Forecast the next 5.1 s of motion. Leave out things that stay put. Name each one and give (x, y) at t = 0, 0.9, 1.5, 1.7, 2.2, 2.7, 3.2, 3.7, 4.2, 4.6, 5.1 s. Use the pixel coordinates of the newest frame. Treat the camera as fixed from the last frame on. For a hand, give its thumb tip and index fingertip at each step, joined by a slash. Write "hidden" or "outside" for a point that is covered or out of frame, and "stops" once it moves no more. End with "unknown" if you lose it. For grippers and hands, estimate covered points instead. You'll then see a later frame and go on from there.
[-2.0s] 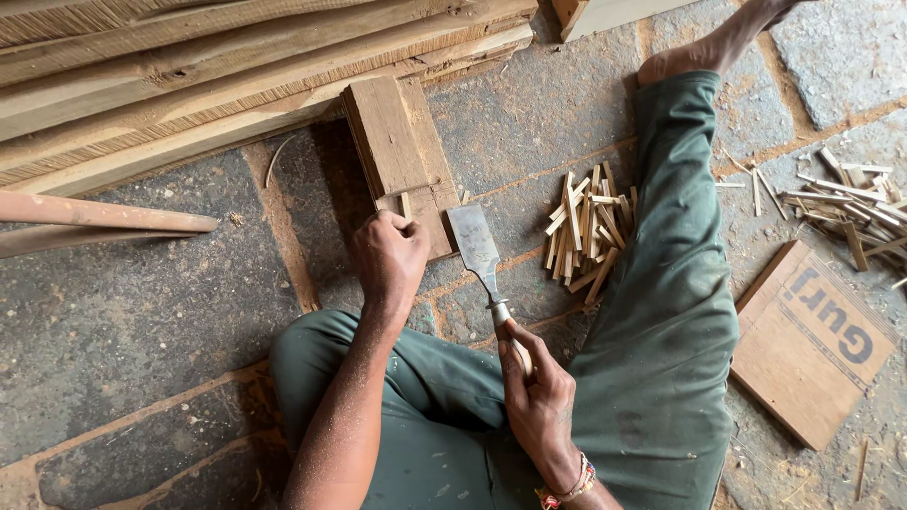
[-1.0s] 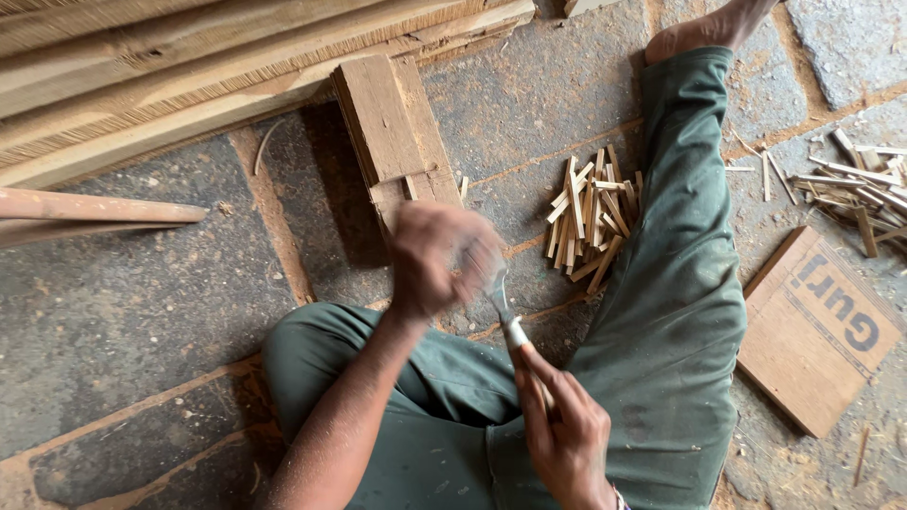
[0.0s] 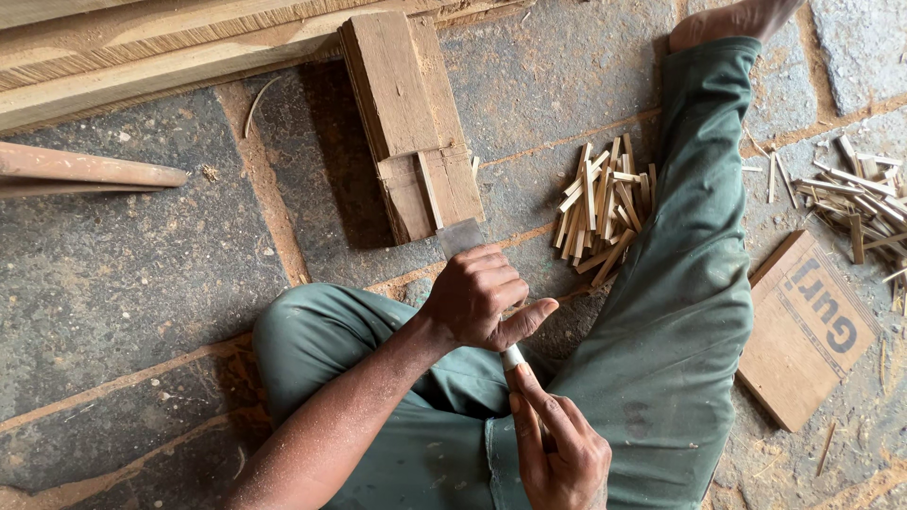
wide chisel with wooden handle: (497, 326) (493, 302) (496, 301) (495, 298) (495, 303) (491, 327) (488, 324) (480, 307) (476, 272) (472, 256) (469, 244)
thin wood shaving: hidden hidden hidden hidden hidden hidden hidden hidden hidden (447, 178) (302, 92)
left hand: (554, 311)/(499, 311) (550, 290)/(545, 218) (457, 230)/(452, 213) (447, 215)/(445, 214) (436, 189)/(429, 193) (444, 186)/(430, 191) (504, 252)/(497, 230) (545, 319)/(534, 275) (544, 292)/(539, 233) (523, 239)/(518, 204) (329, 133)/(258, 107)
right hand: (517, 400)/(524, 362) (504, 377)/(509, 347) (514, 370)/(519, 343) (515, 371)/(519, 340) (518, 375)/(523, 349) (516, 402)/(524, 375) (509, 397)/(515, 365) (503, 380)/(503, 347) (491, 346)/(491, 312) (489, 320)/(490, 292) (491, 311)/(496, 284)

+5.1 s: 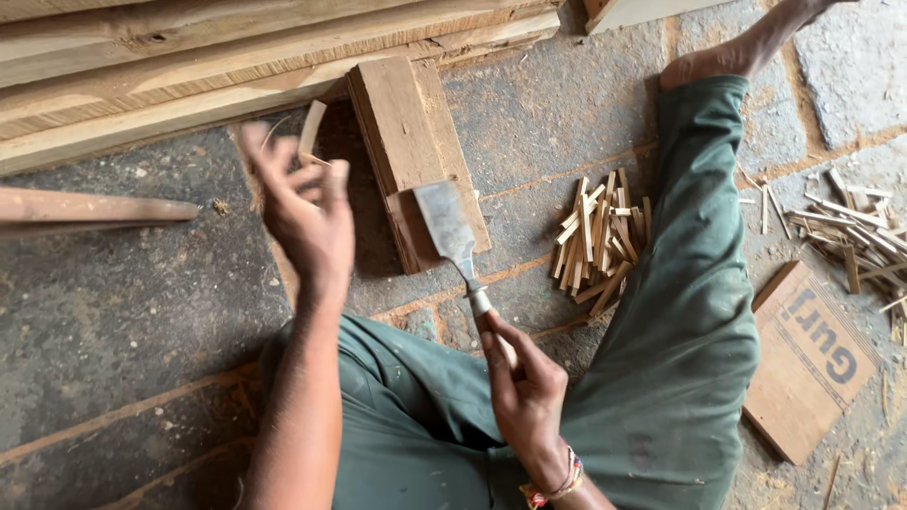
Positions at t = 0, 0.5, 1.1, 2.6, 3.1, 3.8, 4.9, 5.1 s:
wide chisel with wooden handle: (469, 275) (523, 313) (508, 314) (507, 351) (507, 350) (502, 350) (478, 282) (473, 273)
thin wood shaving: (310, 130) (284, 149) stops
left hand: (335, 168)/(269, 145) (434, 231)/(423, 240) (430, 222)/(421, 227) (559, 331)/(508, 336) (557, 327)/(506, 337) (555, 335)/(541, 277) (527, 259)/(521, 192) (523, 249)/(518, 192)
right hand: (491, 341)/(496, 314) (541, 379)/(551, 350) (525, 377)/(532, 351) (536, 421)/(538, 392) (535, 422)/(537, 393) (528, 427)/(530, 396) (497, 342)/(497, 331) (489, 337)/(491, 325)

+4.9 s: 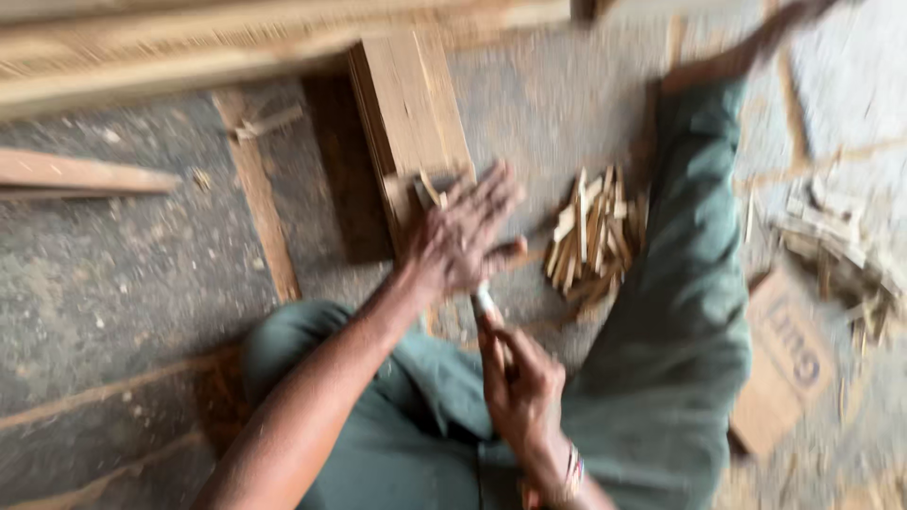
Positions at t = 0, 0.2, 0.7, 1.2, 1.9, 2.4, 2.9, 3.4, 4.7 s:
wide chisel with wooden handle: (472, 273) (467, 264) (463, 262) (515, 312) (495, 348) (490, 353) (485, 342) (472, 286) (490, 266)
thin pale wooden strip: (435, 208) (435, 208) (435, 208) (435, 208) (435, 208) (435, 208) (435, 208) hidden (411, 187)
curled wood shaving: (427, 187) (427, 187) (389, 136) (317, 89) stops
left hand: (522, 252)/(519, 184) (518, 242)/(515, 183) (393, 152)/(388, 154) (521, 299)/(504, 259) (549, 358)/(502, 336) (550, 362)/(537, 289) (535, 342)/(533, 262) (525, 290)/(522, 208) (414, 193)/(402, 196)
right hand: (488, 335)/(489, 324) (480, 330)/(483, 318) (476, 324)/(479, 305) (535, 386)/(543, 356) (516, 415)/(522, 384) (509, 419)/(510, 391) (504, 396)/(506, 381) (489, 342)/(490, 338) (497, 325)/(503, 303)

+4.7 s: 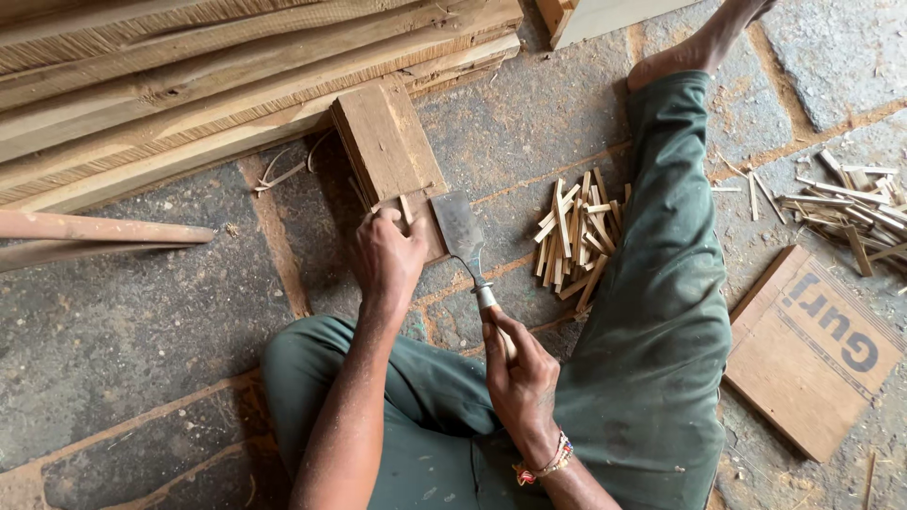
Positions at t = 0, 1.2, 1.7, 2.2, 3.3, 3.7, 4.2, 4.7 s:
wide chisel with wooden handle: (478, 275) (475, 275) (475, 275) (476, 275) (483, 340) (481, 339) (471, 315) (455, 273)
thin pale wooden strip: (407, 215) (425, 229) (421, 222) (409, 226) (395, 219) stops
left hand: (411, 220)/(402, 225) (428, 240)/(417, 232) (423, 233)/(412, 229) (409, 223)/(409, 225) (524, 322)/(505, 317) (523, 317)/(522, 272) (516, 290)/(514, 234) (501, 246)/(493, 185)
right hand: (490, 329)/(494, 308) (484, 330)/(486, 309) (483, 330)/(487, 309) (485, 331)/(490, 312) (508, 415)/(510, 378) (503, 416)/(503, 384) (496, 382)/(493, 352) (472, 335)/(472, 318)

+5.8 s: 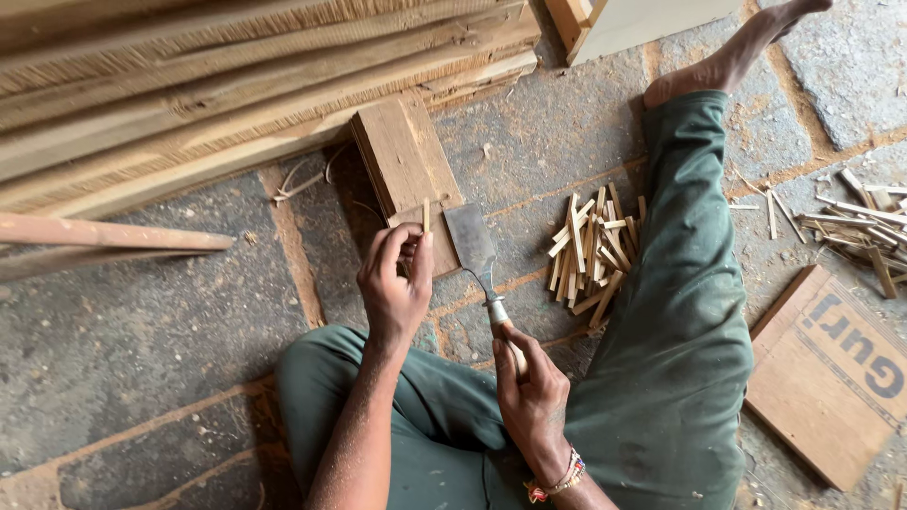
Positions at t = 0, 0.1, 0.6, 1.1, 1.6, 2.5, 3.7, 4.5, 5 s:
wide chisel with wooden handle: (489, 286) (489, 289) (492, 285) (490, 285) (434, 294) (438, 291) (486, 283) stops
thin pale wooden strip: (427, 221) (426, 229) (292, 215) (240, 327) stops
thin pale wooden strip: hidden hidden hidden hidden hidden (595, 301) (419, 242) (432, 247) (429, 238)
left hand: (425, 238)/(420, 234) (425, 240)/(419, 231) (312, 242)/(307, 243) (222, 301)/(213, 303) (539, 239)/(536, 250) (552, 297)/(547, 271) (416, 240)/(414, 247) (411, 234)/(421, 229) (429, 237)/(418, 230)
right hand: (501, 345)/(507, 326) (499, 344)/(505, 325) (500, 342)/(507, 325) (497, 342)/(502, 320) (448, 375)/(455, 352) (452, 358)/(460, 338) (493, 340)/(511, 318) stops

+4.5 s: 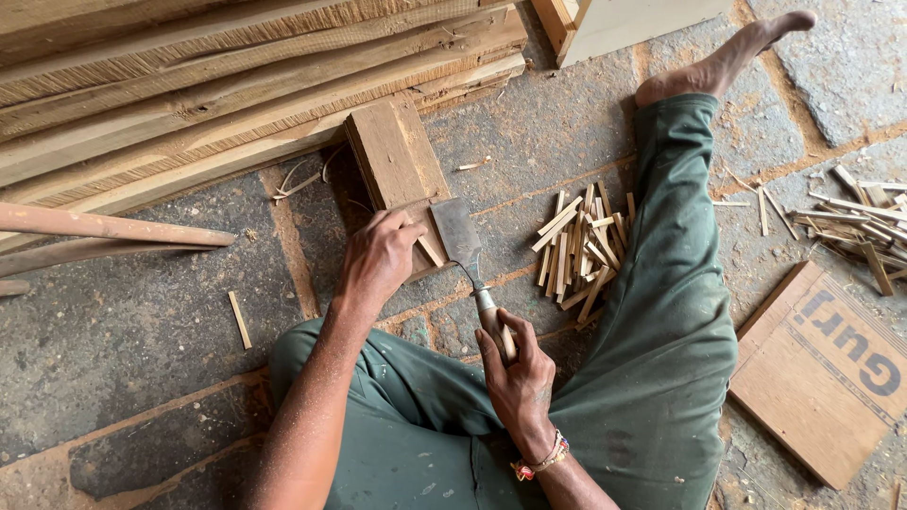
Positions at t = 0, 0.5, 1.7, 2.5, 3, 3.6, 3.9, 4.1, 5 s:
wide chisel with wooden handle: (476, 278) (477, 279) (502, 352) (498, 347) (495, 349) (493, 356) (490, 337) (481, 311) (457, 275)
left hand: (406, 232)/(416, 228) (423, 235)/(412, 228) (545, 345)/(506, 343) (542, 344)/(507, 343) (540, 348)/(502, 346) (541, 354)/(540, 288) (542, 340)/(535, 260) (533, 317)/(529, 239) (404, 183)/(399, 186)
right hand: (482, 335)/(499, 314) (483, 336)/(501, 314) (523, 417)/(533, 377) (520, 419)/(528, 380) (520, 417)/(524, 379) (516, 414)/(516, 384) (514, 398)/(513, 372) (504, 373)/(502, 354) (472, 328)/(471, 311)

